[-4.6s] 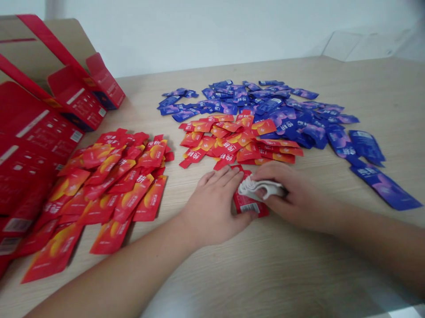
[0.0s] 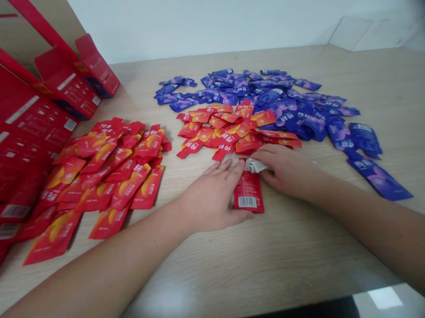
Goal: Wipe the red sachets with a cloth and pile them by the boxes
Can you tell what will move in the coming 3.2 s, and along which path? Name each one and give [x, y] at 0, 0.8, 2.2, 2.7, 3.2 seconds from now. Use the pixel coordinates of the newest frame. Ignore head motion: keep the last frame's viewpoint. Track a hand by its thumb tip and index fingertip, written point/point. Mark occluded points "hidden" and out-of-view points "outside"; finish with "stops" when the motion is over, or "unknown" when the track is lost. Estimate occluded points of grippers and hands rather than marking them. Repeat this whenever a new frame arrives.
white cloth: [257, 165] [255, 164] [245, 168] [247, 166] [255, 171]
red sachet: [248, 189] [170, 164] hidden hidden hidden
red sachet: hidden hidden hidden [243, 92] [250, 172]
left hand: [252, 218]/[245, 165] [163, 173]/[164, 160] unknown

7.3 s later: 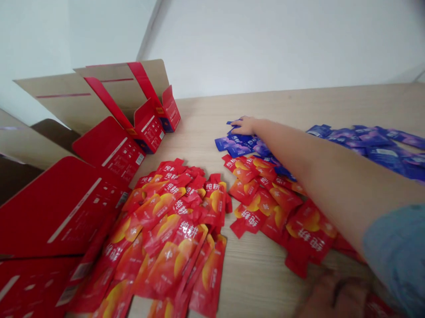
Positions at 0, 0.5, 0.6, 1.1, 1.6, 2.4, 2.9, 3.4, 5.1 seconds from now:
red sachet: hidden [395, 317] outside outside outside outside [398, 317] [390, 314] [391, 310]
blue sachet: [229, 143] [229, 143] [229, 143] [230, 144] [276, 140] hidden hidden hidden hidden
small bunch of blue sachets: [295, 167] [295, 167] [295, 167] [295, 167] [295, 167] [287, 167] [278, 158] [303, 144] hidden

